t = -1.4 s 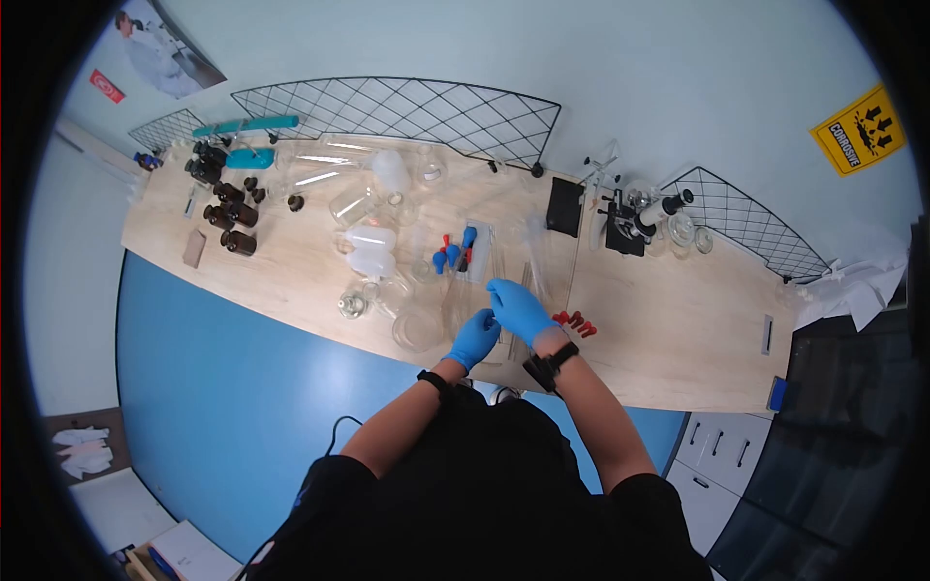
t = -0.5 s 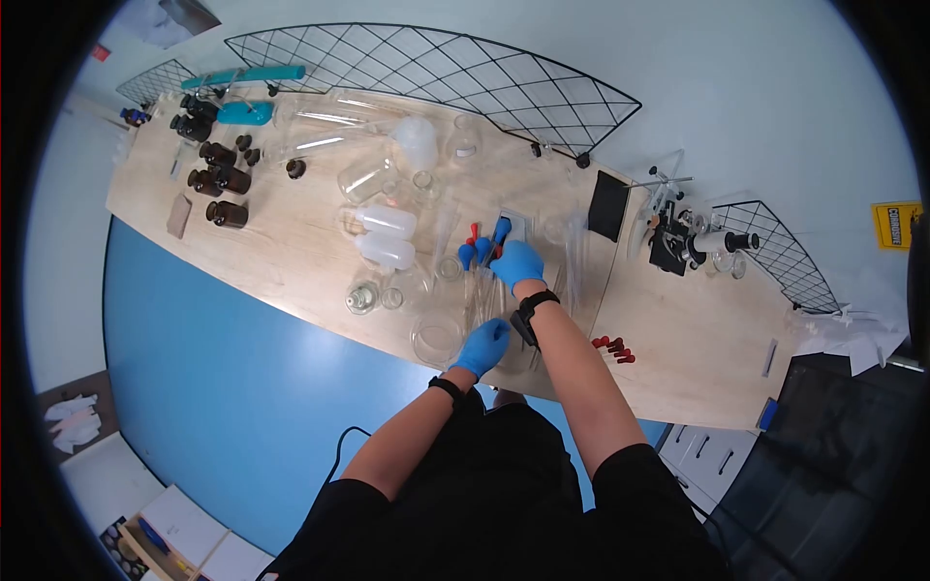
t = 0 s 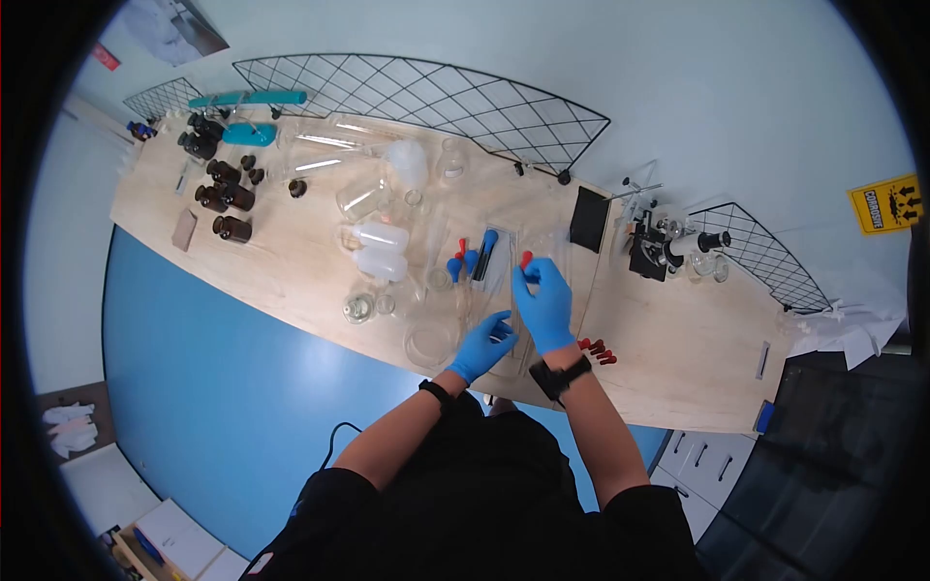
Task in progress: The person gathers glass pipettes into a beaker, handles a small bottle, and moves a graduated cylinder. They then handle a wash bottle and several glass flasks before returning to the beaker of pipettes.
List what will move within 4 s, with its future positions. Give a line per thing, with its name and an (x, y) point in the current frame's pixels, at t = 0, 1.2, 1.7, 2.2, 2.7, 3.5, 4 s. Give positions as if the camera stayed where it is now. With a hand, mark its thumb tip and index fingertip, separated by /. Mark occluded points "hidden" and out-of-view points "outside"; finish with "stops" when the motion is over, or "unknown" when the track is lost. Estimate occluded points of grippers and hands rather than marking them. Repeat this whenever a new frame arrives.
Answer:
glass dropper with red bulb: (525, 264) (581, 355) (591, 356) hidden hidden hidden hidden
glass pipette with blue bulb: (471, 263) (471, 263) (471, 263) (471, 263) (476, 262) (490, 262) (483, 260)
left hand: (509, 334)/(507, 321) (561, 365)/(558, 356) (554, 364)/(556, 358) (499, 351)/(487, 327) (492, 346)/(475, 320) (499, 344)/(494, 327) (499, 343)/(499, 329)
right hand: (517, 272)/(527, 273) (587, 358)/(591, 348) (596, 360)/(598, 351) (479, 314)/(470, 296) (475, 289)/(473, 284) (463, 286)/(474, 283) (458, 284)/(469, 281)

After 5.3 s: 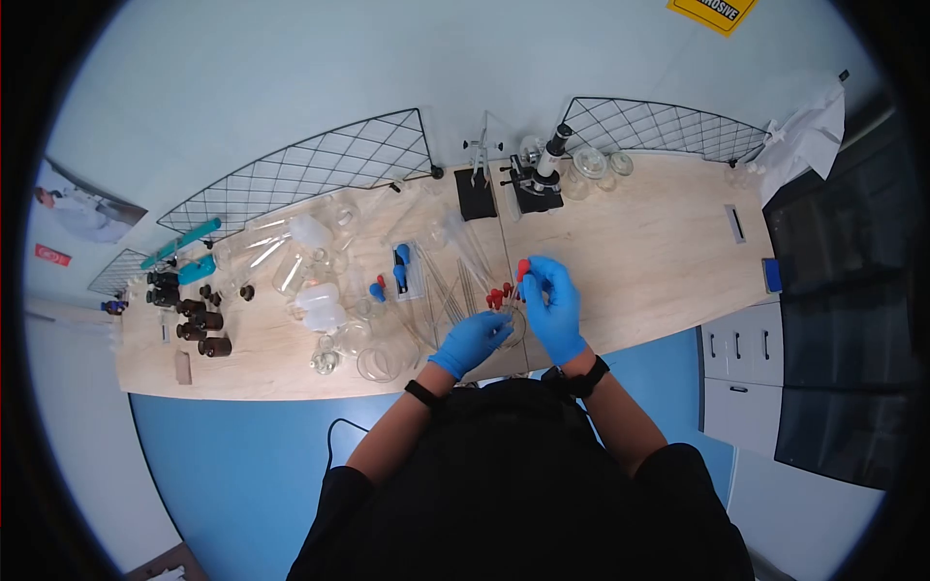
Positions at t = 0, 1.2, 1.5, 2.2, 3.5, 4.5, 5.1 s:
glass dropper with red bulb: (522, 272) (506, 295) hidden hidden hidden hidden hidden
glass dropper with red bulb: (381, 282) (381, 282) (381, 282) (381, 282) (483, 241) (521, 294) hidden
left hand: (507, 330)/(507, 324) (500, 326)/(493, 328) (492, 331)/(489, 331) (433, 343)/(415, 331) (455, 322)/(451, 305) (505, 327)/(503, 319) (490, 327)/(484, 313)
right hand: (522, 279)/(529, 258) (506, 300)/(506, 285) (499, 301)/(499, 283) (391, 301)/(397, 300) (459, 276)/(463, 270) (530, 293)/(533, 285) (528, 306)/(530, 299)

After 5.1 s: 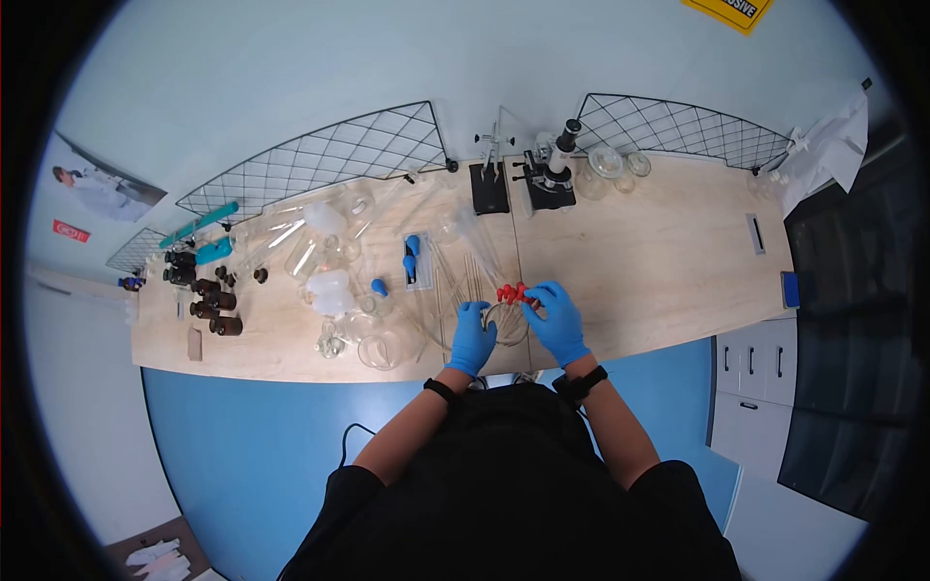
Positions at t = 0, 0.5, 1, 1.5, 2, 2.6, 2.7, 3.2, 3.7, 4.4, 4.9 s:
glass beaker holding red-bulb pipettes: (507, 321) (507, 325) (543, 336) (695, 380) (745, 340) (752, 277) (752, 272) (760, 255) stops
clear glass bottle with white cap: hidden (759, 182) (759, 182) (759, 182) (759, 182) (759, 182) (759, 182) (759, 182) (759, 181) (722, 177) (725, 174)
left hand: (493, 323)/(488, 308) (480, 331)/(481, 305) (528, 358)/(528, 322) (673, 401)/(677, 361) (734, 357)/(736, 329) (753, 287)/(750, 267) (754, 281)/(750, 262) (757, 259)/(754, 239) (768, 180)/(766, 168) (732, 181)/(727, 166) (734, 181)/(724, 161)
right hand: (529, 303)/(532, 296) (522, 347)/(533, 312) (544, 361)/(564, 322) (692, 409)/(721, 378) (743, 364)/(760, 339) (750, 296)/(759, 274) (752, 289)/(760, 268) (769, 265)/(771, 247) (763, 189)/(765, 177) (729, 182)/(726, 172) (769, 202)/(766, 198)

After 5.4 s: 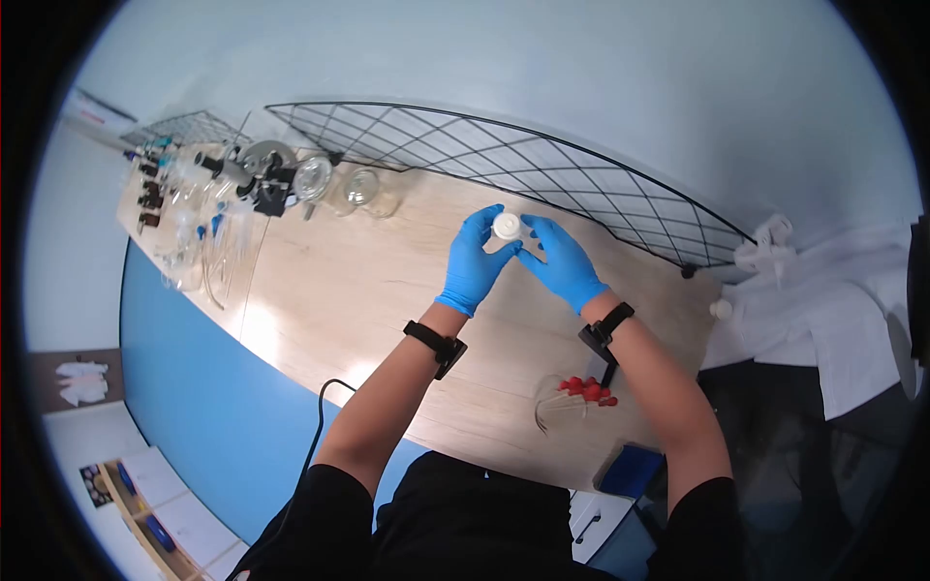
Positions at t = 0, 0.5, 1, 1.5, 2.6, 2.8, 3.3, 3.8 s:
glass beaker holding red-bulb pipettes: (561, 404) (561, 404) (561, 404) (561, 404) (561, 404) (561, 404) (561, 404) (664, 339)
clear glass bottle with white cap: (506, 232) (402, 199) stops
clear glass bottle with white cap: (708, 314) (708, 314) (708, 314) (708, 308) (446, 213) stops
left hand: (517, 245)/(503, 210) (411, 209)/(397, 190) (416, 268)/(412, 252) (669, 306)/(686, 292) (442, 226)/(435, 205) (429, 249)/(425, 232) (538, 429)/(545, 381) (649, 361)/(656, 314)
right hand: (518, 253)/(524, 221) (412, 213)/(421, 202) (562, 284)/(562, 265) (689, 310)/(703, 305) (451, 227)/(457, 210) (476, 237)/(479, 212) (603, 433)/(616, 414) (647, 359)/(677, 336)

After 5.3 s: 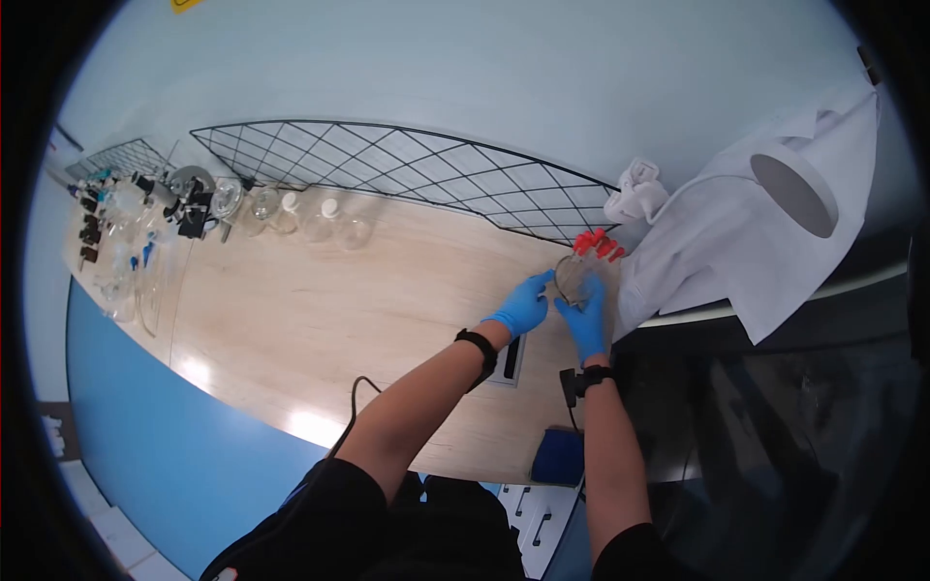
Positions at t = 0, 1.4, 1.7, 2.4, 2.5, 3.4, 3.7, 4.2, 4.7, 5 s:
glass beaker holding red-bulb pipettes: (577, 279) (561, 278) (561, 278) (561, 278) (561, 278) (561, 278) (561, 278) (561, 278) (564, 271) (462, 257)
clear glass bottle with white cap: (289, 212) (286, 216) (219, 250) (210, 239) (212, 239) stops
clear glass bottle with white cap: (327, 218) (326, 223) (263, 253) (237, 240) (237, 240) (240, 245) stops
left hand: (542, 300)/(553, 273) (289, 220)/(277, 198) (226, 252)/(213, 227) (217, 241)/(208, 229) (219, 242)/(212, 231) (225, 245)/(215, 238) (219, 273)/(209, 262) (352, 343)/(359, 331) (529, 281)/(530, 258) (432, 265)/(434, 245)
right hand: (557, 301)/(590, 274) (318, 236)/(331, 215) (264, 263)/(272, 241) (236, 249)/(244, 227) (237, 250)/(244, 227) (241, 260)/(249, 232) (267, 287)/(278, 255) (504, 366)/(520, 353) (548, 294)/(571, 267) (462, 276)/(480, 255)

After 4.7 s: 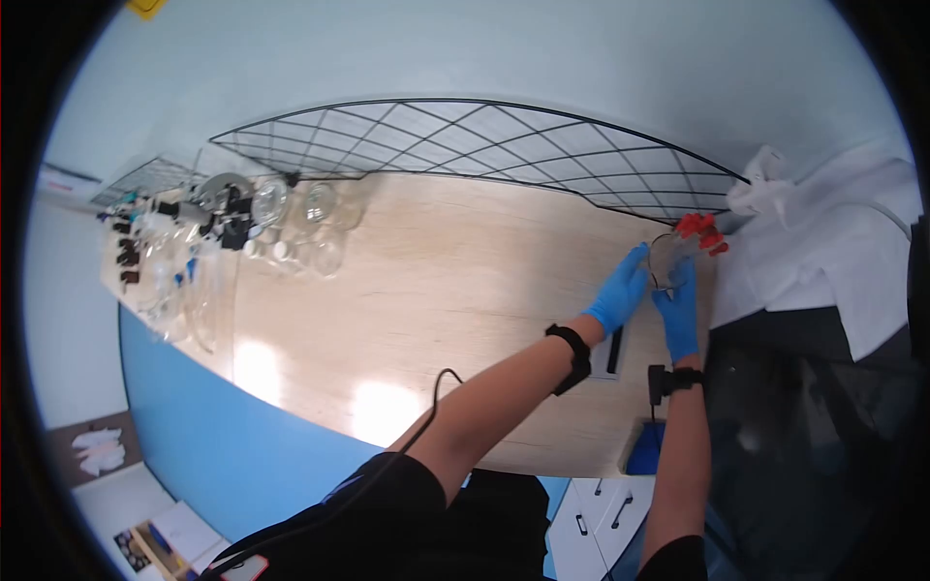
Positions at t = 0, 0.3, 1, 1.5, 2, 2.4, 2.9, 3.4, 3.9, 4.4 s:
glass beaker holding red-bulb pipettes: (673, 260) (566, 249) (369, 213) stops
left hand: (639, 274)/(637, 245) (535, 263)/(532, 237) (345, 229)/(345, 213) (330, 362)/(338, 353) (356, 518)/(358, 522) (348, 535)/(355, 533) (362, 565)/(367, 563) (265, 519)/(270, 516) (237, 507)/(242, 509) (190, 426)/(194, 429)
right hand: (655, 285)/(678, 254) (570, 274)/(584, 244) (368, 243)/(392, 200) (433, 364)/(445, 325) (492, 456)/(503, 426) (496, 445)/(504, 419) (372, 436)/(382, 419) (299, 444)/(308, 442) (215, 392)/(220, 390) (153, 369)/(158, 367)

